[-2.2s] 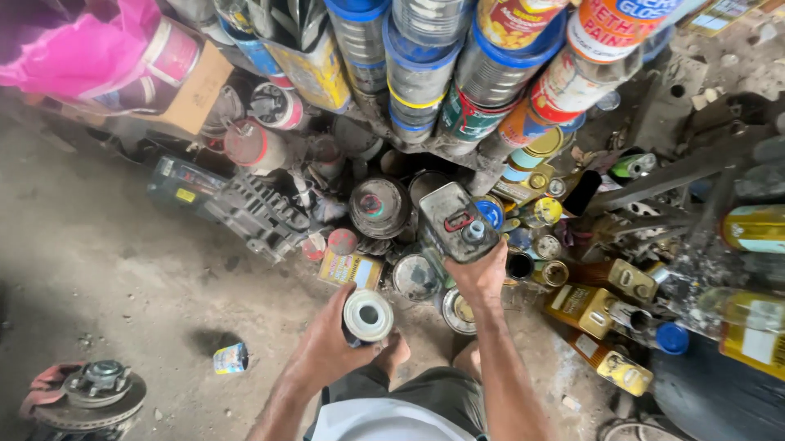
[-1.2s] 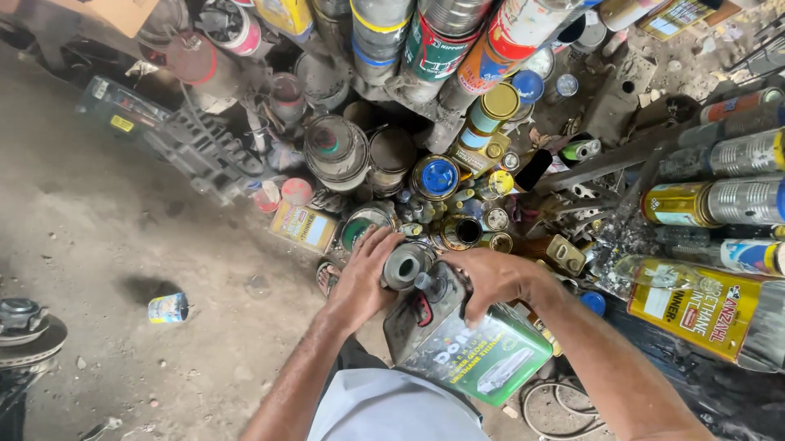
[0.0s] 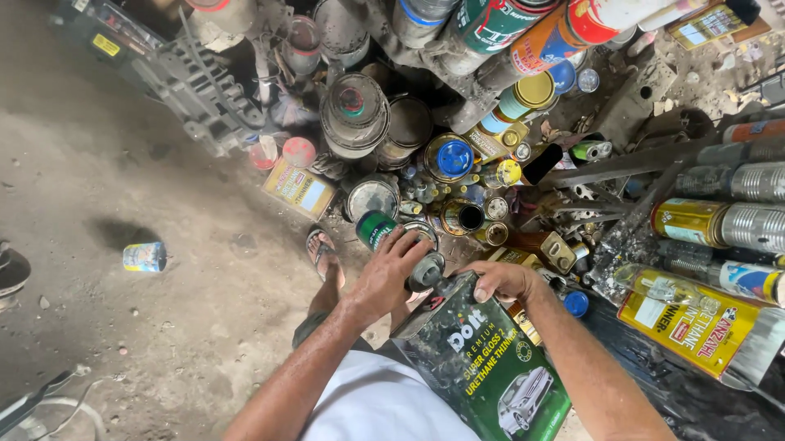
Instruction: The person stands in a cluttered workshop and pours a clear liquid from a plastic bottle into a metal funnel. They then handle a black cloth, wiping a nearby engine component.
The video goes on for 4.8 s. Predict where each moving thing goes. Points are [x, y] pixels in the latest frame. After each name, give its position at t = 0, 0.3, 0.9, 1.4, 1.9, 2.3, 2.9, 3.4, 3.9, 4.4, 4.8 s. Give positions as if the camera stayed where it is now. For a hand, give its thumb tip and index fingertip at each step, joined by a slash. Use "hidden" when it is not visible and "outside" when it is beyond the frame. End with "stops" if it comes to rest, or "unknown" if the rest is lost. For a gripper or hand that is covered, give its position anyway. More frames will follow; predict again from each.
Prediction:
large rectangular green urethane thinner can: [485, 361] [485, 356] [483, 351] [479, 350] [476, 351] [474, 353] [468, 349] stops
small round green can with silver top: [405, 254] [401, 253] [400, 253] [395, 253] [392, 254] [388, 256] [382, 254] stops
left hand: [404, 291]/[430, 243] [403, 291]/[425, 240] [401, 287]/[421, 236] [399, 287]/[418, 237] [396, 287]/[414, 238] [392, 288]/[411, 240] [388, 287]/[402, 237] stops
right hand: [483, 291]/[446, 289] [482, 289]/[445, 287] [480, 285]/[445, 285] [475, 282]/[441, 284] [472, 284]/[437, 288] [470, 286]/[435, 288] [461, 282]/[429, 287] stops

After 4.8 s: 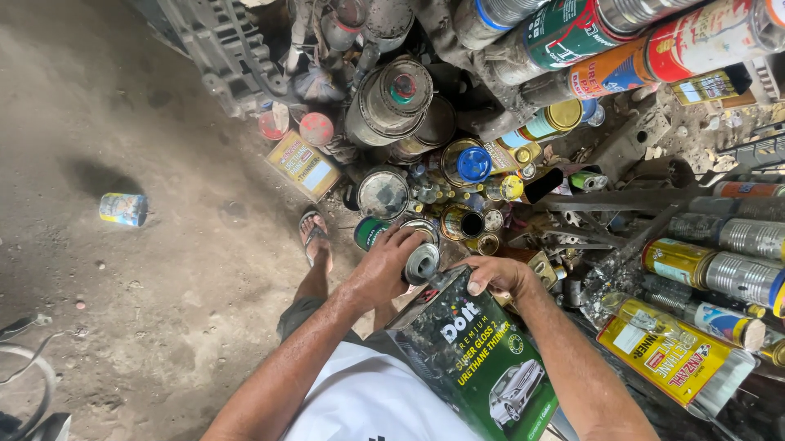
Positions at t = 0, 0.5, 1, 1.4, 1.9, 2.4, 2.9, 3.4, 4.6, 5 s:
large rectangular green urethane thinner can: [473, 353] [475, 352] [473, 350] [470, 344] [464, 246] [470, 146] [460, 125] [462, 123] [458, 129] [458, 129]
small round green can with silver top: [402, 251] [402, 250] [405, 252] [418, 255] [400, 199] [319, 209] [282, 212] [281, 218] [285, 221] [299, 211]
small grimy screw cap: [404, 85] [404, 85] [404, 85] [404, 85] [404, 85] [404, 85] [404, 85] [404, 85] [409, 84] [487, 109]
left hand: [406, 283]/[426, 235] [413, 284]/[426, 234] [411, 283]/[426, 234] [419, 286]/[428, 232] [400, 230]/[394, 168] [329, 237]/[318, 182] [293, 238]/[276, 183] [294, 246]/[275, 192] [300, 248]/[275, 192] [314, 236]/[292, 182]
right hand: [479, 286]/[441, 286] [480, 286]/[442, 284] [477, 291]/[444, 282] [476, 312]/[446, 277] [466, 274]/[505, 237] [448, 174]/[502, 171] [436, 151]/[488, 145] [442, 149]/[490, 153] [400, 97]/[409, 74] [476, 116]/[485, 92]

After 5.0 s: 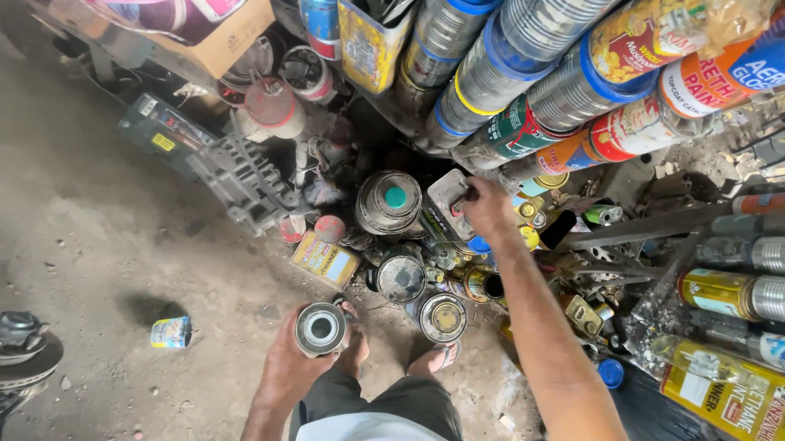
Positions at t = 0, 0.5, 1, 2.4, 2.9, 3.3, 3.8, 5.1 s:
large rectangular green urethane thinner can: [451, 208] [451, 208] [451, 208] [451, 208] [451, 208] [452, 207] [454, 204] [450, 192]
small round green can with silver top: [320, 330] [327, 329] [316, 330] [317, 324] [314, 324] [315, 319] [320, 316] [331, 316]
small grimy screw cap: [472, 194] [479, 216] [482, 215] [474, 217] [477, 214] [477, 211] hidden hidden
left hand: [336, 351]/[310, 304] [342, 355]/[316, 303] [330, 353]/[303, 306] [334, 347]/[307, 299] [331, 347]/[298, 299] [332, 341]/[301, 293] [337, 340]/[305, 290] [344, 338]/[327, 293]
right hand: [464, 201]/[467, 179] [480, 224]/[476, 202] [481, 225]/[480, 203] [470, 226]/[483, 207] [467, 212]/[493, 210] [469, 217]/[485, 205] [468, 206]/[487, 206] [439, 214]/[472, 185]

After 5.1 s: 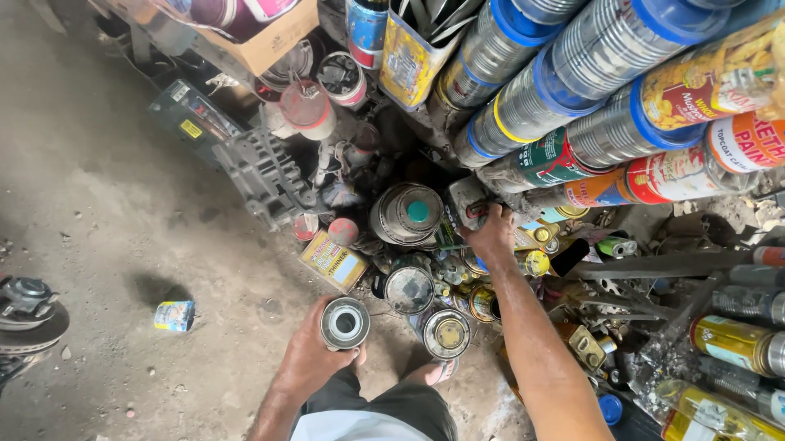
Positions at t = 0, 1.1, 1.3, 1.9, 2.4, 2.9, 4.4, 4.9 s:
small round green can with silver top: [345, 323] [377, 344] [419, 359] outside outside outside outside [775, 432]
green plastic cap: [418, 211] [455, 293] [504, 383] outside hidden hidden hidden hidden
cut-open yellow thinner tin with stick: [724, 424] [724, 424] [724, 424] [724, 424] [742, 439] outside outside outside
left hand: [355, 347]/[343, 300] [384, 371]/[382, 319] [423, 386]/[430, 338] outside/[648, 440] outside outside outside outside/[783, 414]
right hand: [457, 231]/[493, 205] [462, 302]/[470, 285] [517, 382]/[517, 370] outside outside outside outside [712, 417]/[717, 423]

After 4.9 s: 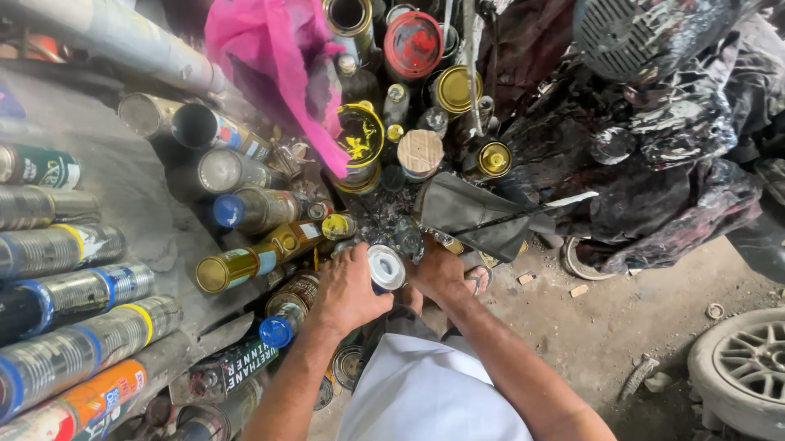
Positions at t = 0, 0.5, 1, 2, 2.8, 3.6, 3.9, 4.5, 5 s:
left hand: [388, 292]/[364, 250] [389, 294]/[368, 252] [382, 299]/[361, 260] [379, 306]/[356, 268] [384, 300]/[360, 266] stops

